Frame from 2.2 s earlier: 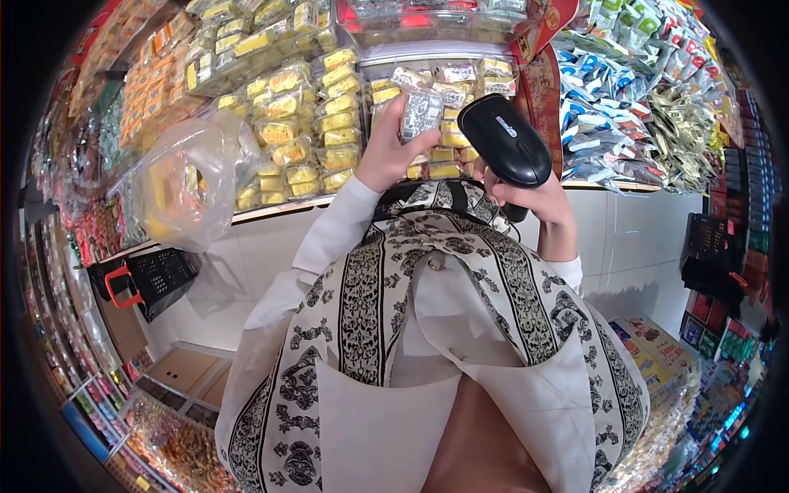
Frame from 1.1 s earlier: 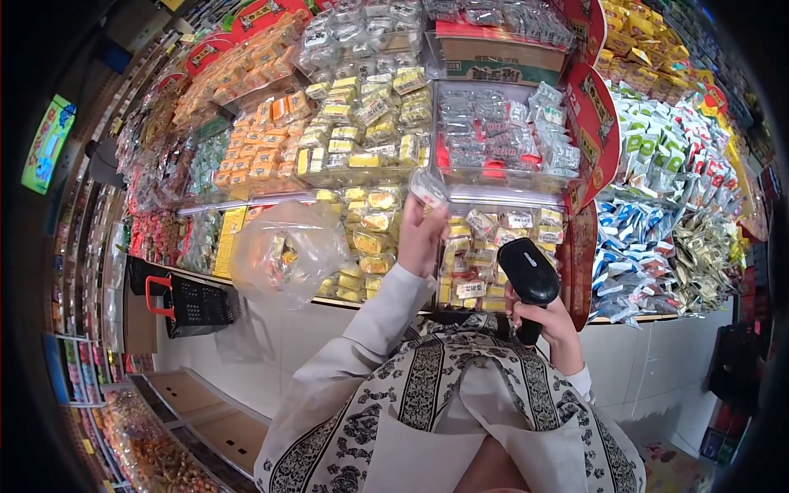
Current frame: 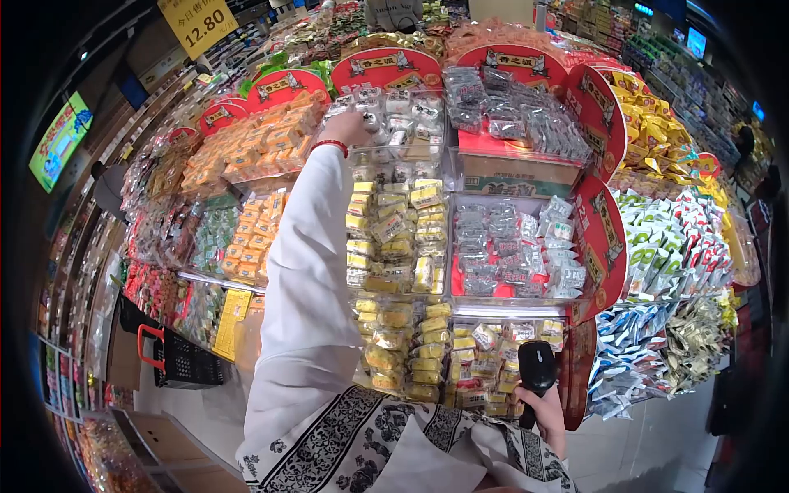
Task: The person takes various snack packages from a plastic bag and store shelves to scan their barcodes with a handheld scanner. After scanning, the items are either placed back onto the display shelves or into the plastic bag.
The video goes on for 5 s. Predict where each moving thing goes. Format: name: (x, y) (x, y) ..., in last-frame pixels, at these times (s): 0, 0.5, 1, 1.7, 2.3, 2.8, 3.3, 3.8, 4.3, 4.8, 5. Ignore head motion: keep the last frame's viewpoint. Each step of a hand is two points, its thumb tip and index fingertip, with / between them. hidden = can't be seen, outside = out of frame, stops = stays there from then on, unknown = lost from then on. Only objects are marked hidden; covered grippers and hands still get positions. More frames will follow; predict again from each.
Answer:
black handheld barcode scanner: (536, 366) (490, 404) (377, 420) (333, 428) (334, 419) (354, 431) (363, 429) (359, 426) (331, 448) (479, 466) (496, 467)
yellow cake packet with orange label: hidden hidden hidden (272, 388) (303, 414) (312, 405) (316, 419) (319, 396) (294, 422) (349, 392) (370, 379)
left hand: (368, 137)/(357, 125) (246, 317)/(261, 307) (299, 372)/(306, 362) (257, 397)/(256, 371) (304, 427)/(290, 382) (303, 419)/(289, 381) (303, 418)/(310, 431) (300, 408)/(293, 367) (288, 413)/(299, 404) (410, 435)/(419, 427) (437, 402)/(447, 396)
right hand: (519, 390)/(523, 376) (474, 435)/(476, 406) (366, 449)/(364, 415) (325, 453)/(319, 426) (318, 444)/(328, 411) (336, 453)/(345, 418) (346, 458)/(352, 420) (340, 454)/(348, 424) (329, 479)/(327, 447) (453, 485)/(468, 459) (469, 479)/(483, 457)

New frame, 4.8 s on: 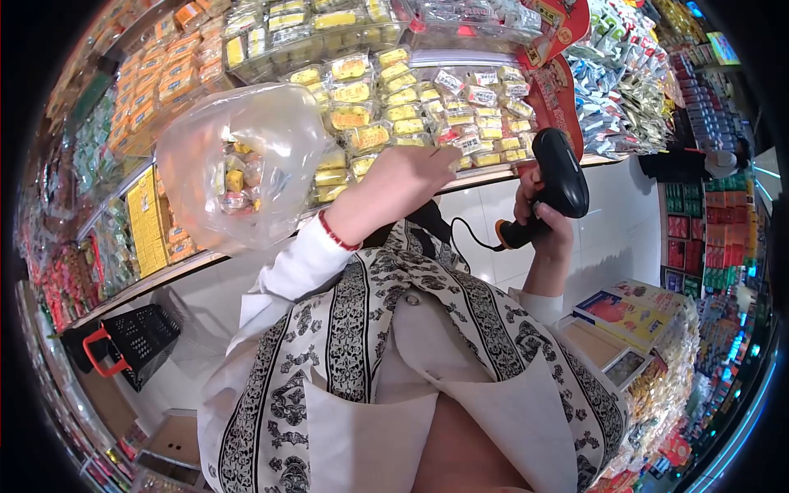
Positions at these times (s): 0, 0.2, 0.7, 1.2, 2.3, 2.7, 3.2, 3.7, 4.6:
black handheld barcode scanner: (558, 174) (560, 185) (519, 169) (466, 152) (396, 186) (423, 177) (416, 178) (420, 177) (388, 163)
clear plastic bag of snacks: (240, 166) (240, 166) (240, 166) (240, 166) (240, 166) (205, 177) (228, 167) (224, 165) (192, 205)
yellow cake packet with orange label: (337, 159) (356, 135) (391, 95) (346, 106) stops
left hand: (448, 178)/(456, 159) (454, 132)/(466, 117) (391, 122)/(409, 95) (229, 211)/(234, 207) (230, 158)/(232, 148) (204, 152)/(207, 147) (212, 183)/(205, 171) (213, 193)/(212, 168) (192, 251)/(211, 226)

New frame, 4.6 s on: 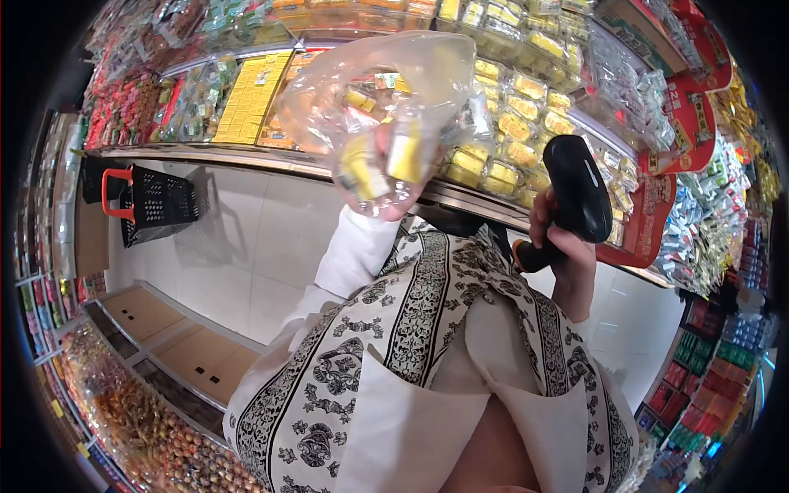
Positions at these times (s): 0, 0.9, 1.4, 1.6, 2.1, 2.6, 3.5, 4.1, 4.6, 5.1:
black handheld barcode scanner: (577, 189) (571, 187) (553, 189) (561, 183) (569, 179) (526, 241) (596, 233) (597, 213) (584, 185) (595, 193)
yellow cake packet with white label: (406, 148) (514, 187) (528, 193) (519, 180) (532, 172) (490, 195) (594, 219) (584, 164) stops
yellow cake packet with white label: (364, 170) (469, 200) (485, 215) (469, 196) (475, 205) (441, 185) (501, 224) (506, 190) (540, 186) (537, 197)
left hand: (346, 140)/(389, 132) (487, 172)/(501, 141) (511, 191)/(518, 140) (493, 169)/(502, 142) (482, 160)/(502, 149) (483, 160)/(481, 164) (543, 209)/(545, 198) (496, 152)/(506, 151) (523, 161)/(519, 135) (526, 201)/(529, 184)
right hand: (555, 233)/(546, 189) (524, 206)/(537, 176) (506, 214)/(521, 189) (517, 204)/(531, 178) (531, 202)/(540, 189) (520, 289)/(517, 254) (587, 234)/(579, 225) (576, 225)/(577, 211) (550, 207)/(557, 184) (561, 207)/(567, 193)

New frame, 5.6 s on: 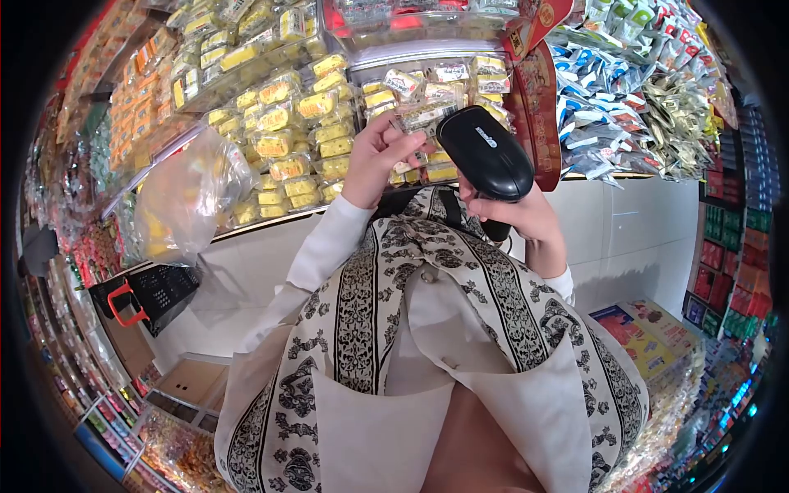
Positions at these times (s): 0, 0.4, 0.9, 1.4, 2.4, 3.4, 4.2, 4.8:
black handheld barcode scanner: (485, 153) (507, 125) (499, 123) (481, 127) (531, 139) (524, 131) (442, 142) (469, 140)
clear plastic bag of snacks: (191, 194) (191, 194) (191, 194) (191, 194) (191, 194) (191, 194) (191, 194) (290, 141)
yellow cake packet with white label: (425, 121) (433, 133) (446, 152) (413, 164) (403, 49) (245, 39) hidden hidden
left hand: (419, 136)/(417, 113) (418, 153)/(419, 123) (445, 171)/(437, 133) (415, 186)/(399, 155) (389, 65)/(394, 33) (241, 43)/(233, 29) (167, 230)/(172, 211) (293, 109)/(293, 91)
right hand: (474, 209)/(466, 173) (486, 149)/(485, 122) (468, 159)/(473, 149) (454, 167)/(452, 143) (501, 166)/(504, 148) (495, 162)/(498, 138) (421, 183)/(423, 156) (446, 182)/(447, 156)

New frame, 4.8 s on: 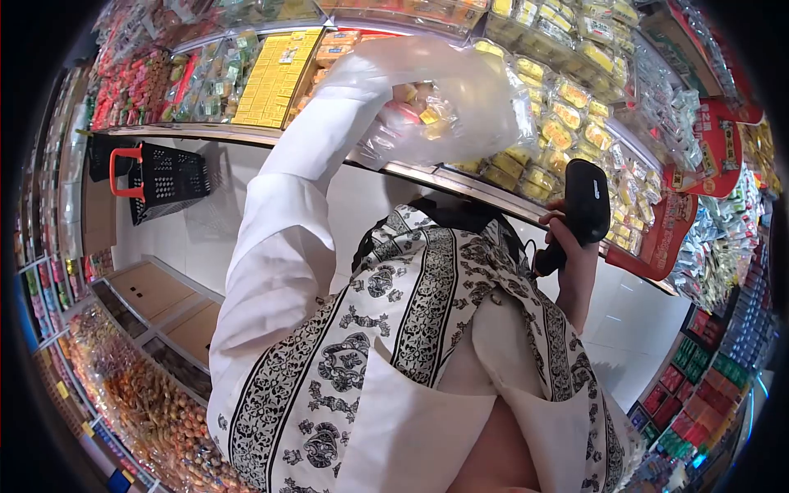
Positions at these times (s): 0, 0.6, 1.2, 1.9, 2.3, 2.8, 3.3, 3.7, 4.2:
black handheld barcode scanner: (587, 202) (616, 205) (576, 219) (584, 200) (565, 190) (527, 203) (531, 203) (608, 214) (597, 233)
clear plastic bag of snacks: (425, 101) (448, 109) stops
yellow cake packet with white label: hidden (484, 147) (502, 146) (474, 133) (461, 129) (460, 141) (477, 155) (509, 177) (524, 193)
left hand: (449, 74)/(452, 55) (457, 116)/(516, 130) (486, 144)/(500, 119) (479, 157)/(473, 118) (456, 155)/(463, 125) (471, 163)/(451, 102) (480, 181)/(478, 116) (493, 165)/(543, 172) (512, 168)/(543, 179)
right hand: (552, 224)/(560, 201) (581, 247)/(579, 199) (537, 260)/(538, 217) (547, 237)/(550, 194) (532, 236)/(531, 191) (506, 257)/(506, 207) (509, 257)/(506, 212) (587, 248)/(581, 203) (573, 265)/(573, 223)

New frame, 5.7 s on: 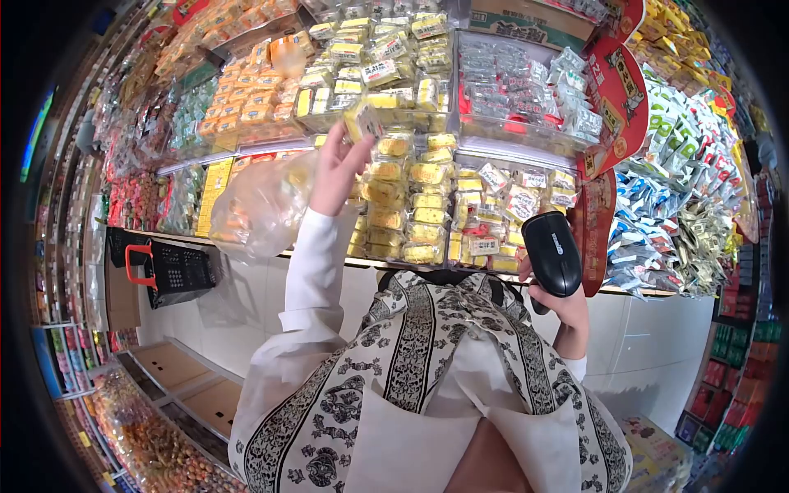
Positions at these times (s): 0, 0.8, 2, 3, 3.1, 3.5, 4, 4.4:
black handheld barcode scanner: (551, 253) (563, 254) (481, 208) (477, 201) (506, 203) (502, 199) (496, 217) (554, 177)
clear plastic bag of snacks: (265, 207) (265, 207) (349, 188) (383, 182) (393, 194) (419, 191) (415, 184) (396, 168)
yellow cake packet with white label: (362, 121) (371, 71) hidden hidden hidden hidden hidden hidden
left hand: (369, 142)/(368, 123) (381, 82)/(379, 59) (422, 211)/(436, 166) (386, 210)/(396, 199) (390, 215)/(399, 206) (429, 187)/(438, 175) (441, 170)/(451, 147) (370, 174)/(373, 148)
right hand: (527, 292)/(529, 258) (534, 286)/(540, 258) (455, 251)/(461, 207) (469, 281)/(448, 186) (513, 306)/(472, 188) (513, 310)/(466, 189) (483, 280)/(469, 184) (532, 226)/(526, 150)

